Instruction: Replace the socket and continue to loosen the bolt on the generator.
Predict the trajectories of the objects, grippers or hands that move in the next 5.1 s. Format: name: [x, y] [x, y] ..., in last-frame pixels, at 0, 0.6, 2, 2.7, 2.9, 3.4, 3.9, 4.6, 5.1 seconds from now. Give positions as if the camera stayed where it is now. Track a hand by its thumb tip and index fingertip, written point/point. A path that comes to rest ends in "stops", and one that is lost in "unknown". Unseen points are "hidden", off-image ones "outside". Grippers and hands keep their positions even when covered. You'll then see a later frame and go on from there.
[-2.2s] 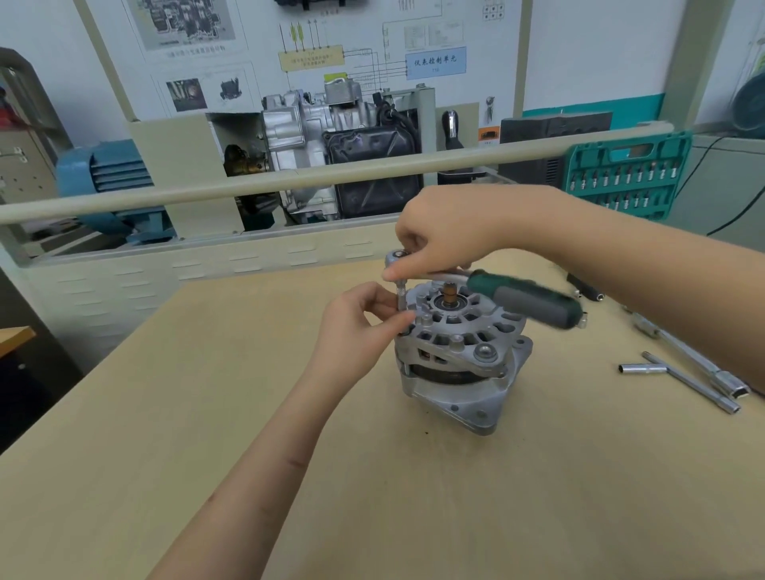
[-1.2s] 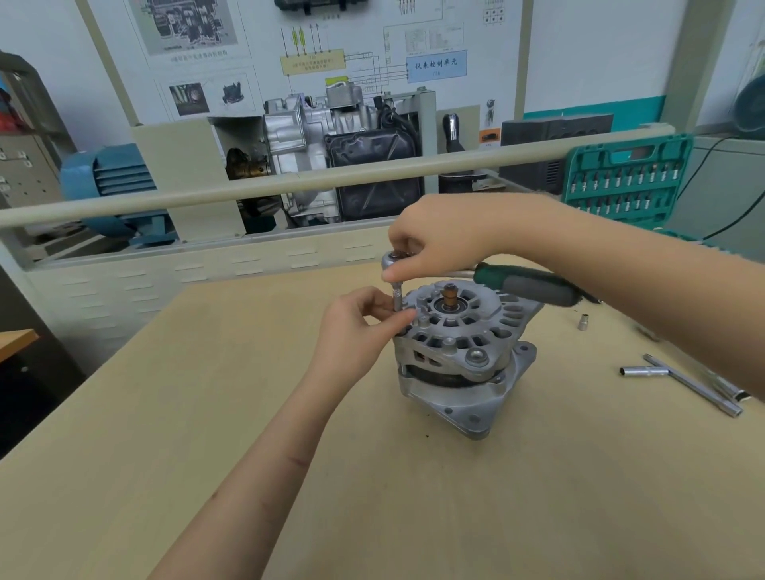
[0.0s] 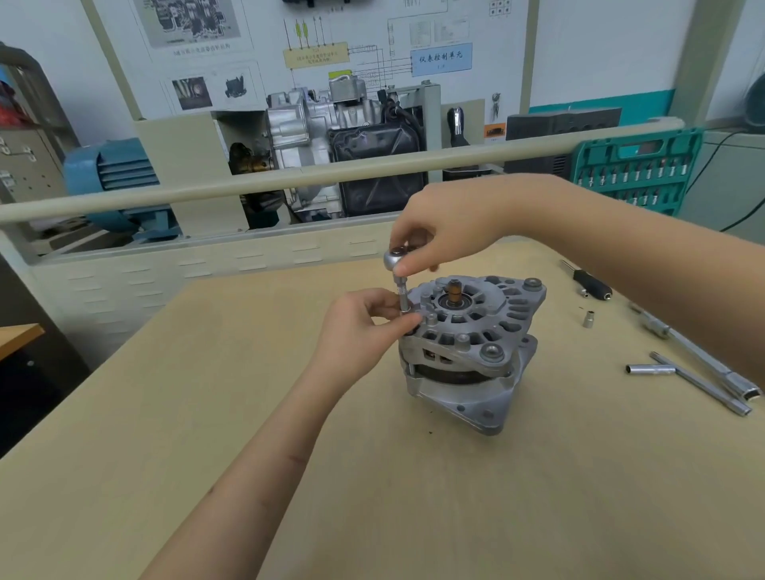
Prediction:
left hand: [422, 311]/[419, 307] [420, 309]/[404, 311] [409, 313]/[405, 302] [422, 318]/[421, 309] [422, 318]/[421, 307] [414, 314]/[421, 303] [415, 307]/[411, 303] [405, 320]/[413, 304] [406, 314]/[409, 299]
right hand: [384, 272]/[403, 270] [382, 268]/[417, 263] [372, 262]/[403, 256] [375, 271]/[402, 265] [374, 272]/[398, 262] [375, 270]/[390, 269] [370, 269]/[394, 262] [367, 265]/[398, 256] [370, 263]/[388, 256]

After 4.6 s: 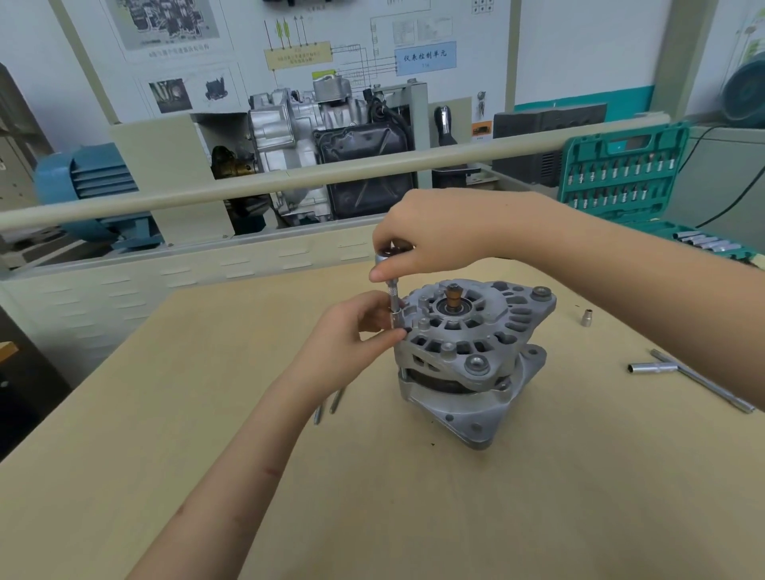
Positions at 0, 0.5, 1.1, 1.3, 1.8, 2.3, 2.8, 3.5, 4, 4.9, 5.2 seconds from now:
small green-handled ratchet with socket: [388, 259] [388, 258] [489, 256] [393, 262] [391, 262] [391, 262] [394, 261] [387, 258] [393, 254] [381, 263] [380, 245]
left hand: [403, 328]/[411, 311] [404, 322]/[406, 306] [414, 318]/[414, 313] [408, 318]/[417, 307] [405, 315]/[416, 305] [410, 318]/[418, 310] [417, 319]/[418, 313] [410, 311]/[400, 314] [412, 308]/[411, 304] [409, 314]/[408, 312] [400, 301]/[398, 298]
right hand: [362, 272]/[394, 262] [365, 270]/[383, 262] [373, 274]/[398, 271] [379, 277]/[398, 279] [380, 273]/[389, 268] [382, 275]/[381, 269] [386, 272]/[385, 265] [364, 274]/[396, 259] [377, 264]/[403, 258] [363, 275]/[365, 263] [353, 250]/[355, 233]

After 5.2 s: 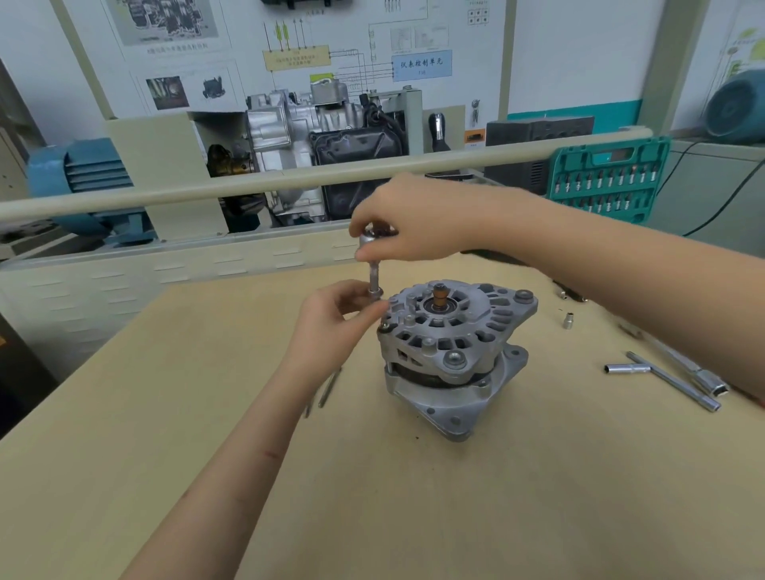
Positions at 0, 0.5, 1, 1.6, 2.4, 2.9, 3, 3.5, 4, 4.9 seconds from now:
small green-handled ratchet with socket: [371, 244] [376, 246] [388, 247] [379, 256] [381, 258] [373, 257] [468, 264] [373, 253] [463, 264] [472, 248]
left hand: [388, 298]/[387, 295] [393, 317]/[396, 313] [397, 320]/[389, 316] [385, 314]/[393, 299] [405, 310]/[404, 307] [399, 307]/[395, 307] [408, 303]/[388, 309] [404, 300]/[388, 303] [394, 308]/[394, 298] [409, 314]/[398, 311]
right hand: [344, 248]/[346, 232] [355, 253]/[342, 239] [368, 256]/[357, 242] [362, 266]/[345, 251] [360, 277]/[330, 249] [358, 277]/[328, 249] [352, 275]/[339, 243] [348, 270]/[337, 247] [344, 268]/[359, 251] [370, 269]/[407, 258]

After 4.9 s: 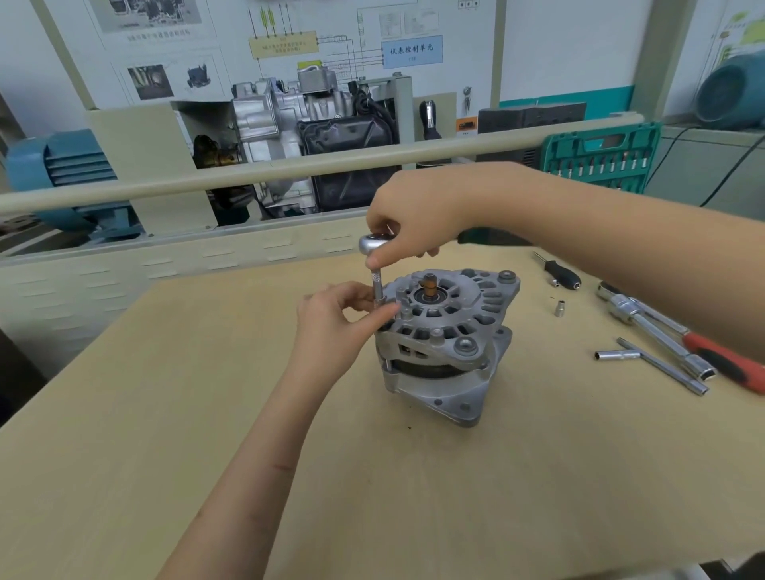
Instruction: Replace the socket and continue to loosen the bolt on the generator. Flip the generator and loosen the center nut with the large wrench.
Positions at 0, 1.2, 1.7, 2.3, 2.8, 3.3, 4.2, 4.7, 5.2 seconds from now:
small green-handled ratchet with socket: [461, 237] [453, 236] [365, 247] [370, 245] [379, 247] [473, 249] [455, 185] [589, 271] [611, 359]
long steel bolt: hidden hidden hidden hidden hidden hidden [347, 275] [318, 388] [315, 381]
left hand: [399, 304]/[387, 302] [385, 298]/[380, 291] [389, 299]/[389, 294] [384, 310]/[387, 298] [402, 299]/[399, 297] [409, 308]/[394, 306] [342, 237]/[338, 214] [331, 359]/[324, 358] [360, 312]/[369, 314]
right hand: [358, 260]/[396, 248] [349, 252]/[387, 253] [355, 263]/[378, 260] [361, 260]/[351, 242] [366, 265]/[378, 251] [359, 267]/[405, 249] [343, 152]/[370, 151] [548, 182]/[549, 205] [513, 347]/[528, 334]

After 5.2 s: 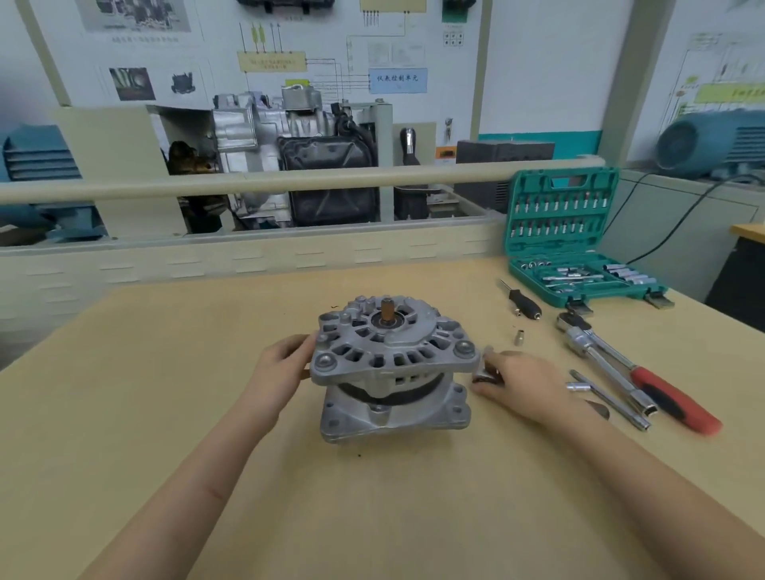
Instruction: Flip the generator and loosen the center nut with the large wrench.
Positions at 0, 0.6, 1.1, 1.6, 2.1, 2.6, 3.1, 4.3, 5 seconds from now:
silver alternator (generator): [394, 365] [394, 368] [394, 368] [392, 366] [393, 377] [398, 431] [378, 341] [365, 393] [372, 345]
small green-handled ratchet with socket: [562, 392] [540, 401] stops
left hand: [318, 333]/[329, 335] [357, 437]/[360, 411] [280, 405]/[243, 379] [276, 374]/[244, 353] [335, 393]/[355, 379] [347, 432]/[279, 344] [315, 279]/[314, 267] [329, 440]/[311, 398] [363, 265]/[355, 283]
right hand: [471, 374]/[487, 362] [461, 374]/[452, 380] [463, 381]/[456, 387] [456, 375]/[439, 352] [445, 374]/[427, 365] [446, 441]/[477, 342] [420, 265]/[398, 267] [379, 446]/[412, 308] [363, 256]/[370, 275]

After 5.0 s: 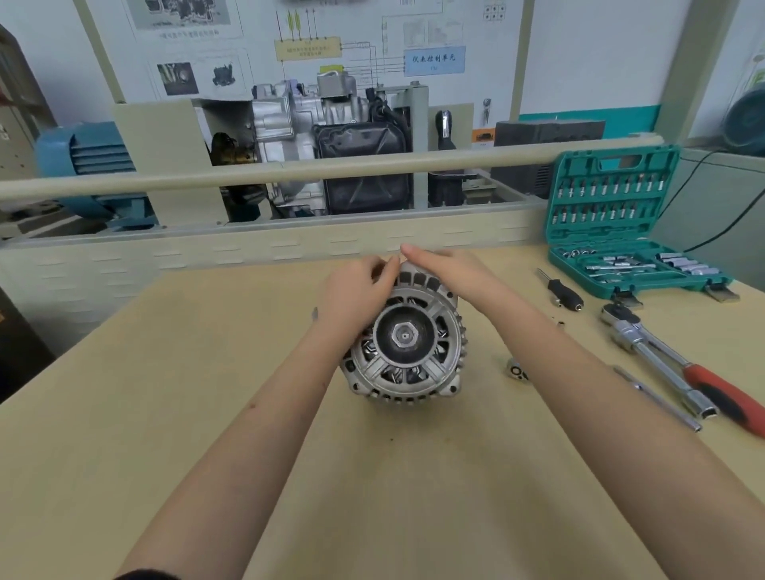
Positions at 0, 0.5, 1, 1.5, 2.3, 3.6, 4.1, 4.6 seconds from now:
silver alternator (generator): [404, 332] [431, 326] [424, 327] [423, 345] [432, 347] [431, 354] stops
large chrome extension bar with socket: [663, 370] [663, 370] [663, 370] [663, 370] [654, 356] [460, 310] [402, 289] [387, 282]
large red-handled ratchet: [690, 371] [690, 371] [690, 371] [690, 371] [690, 371] [672, 352] [596, 371] [550, 380]
left hand: [396, 253]/[388, 271] [411, 280]/[389, 242] [381, 284]/[400, 291] [380, 292]/[401, 303] [459, 338]/[419, 283] [419, 285]/[424, 271] [365, 289]/[369, 266] [346, 291]/[353, 276]
right hand: [397, 244]/[403, 263] [462, 278]/[453, 300] [472, 285]/[473, 316] [481, 307]/[479, 341] [651, 353]/[666, 363] [667, 351]/[666, 354] [549, 223]/[513, 269] [497, 220]/[458, 266]

